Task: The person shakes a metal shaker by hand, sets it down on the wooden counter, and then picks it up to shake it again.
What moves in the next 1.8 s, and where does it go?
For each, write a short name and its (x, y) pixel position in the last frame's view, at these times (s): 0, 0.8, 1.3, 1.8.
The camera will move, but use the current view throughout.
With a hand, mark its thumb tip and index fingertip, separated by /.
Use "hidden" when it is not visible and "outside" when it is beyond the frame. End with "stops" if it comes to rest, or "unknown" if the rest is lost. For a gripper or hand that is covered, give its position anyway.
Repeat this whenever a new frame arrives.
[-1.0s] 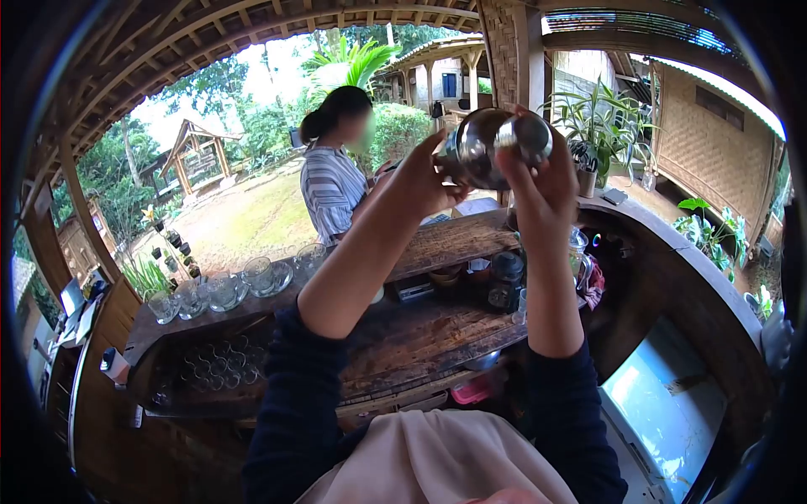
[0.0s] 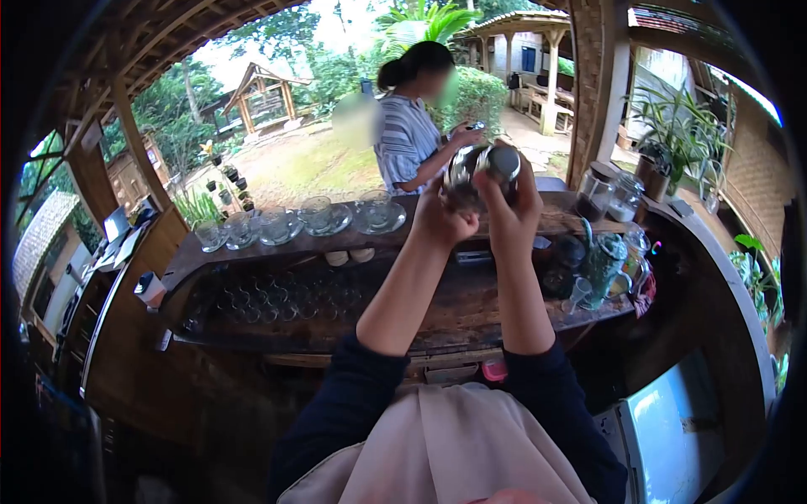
stainless steel cocktail shaker: (480, 174) (340, 337) (328, 358) (321, 356)
left hand: (447, 168)/(472, 162) (330, 372)/(334, 353) (339, 385)/(329, 343) (319, 378)/(319, 338)
right hand: (476, 187)/(494, 154) (350, 310)/(350, 305) (329, 346)/(329, 333) (328, 334)/(341, 337)

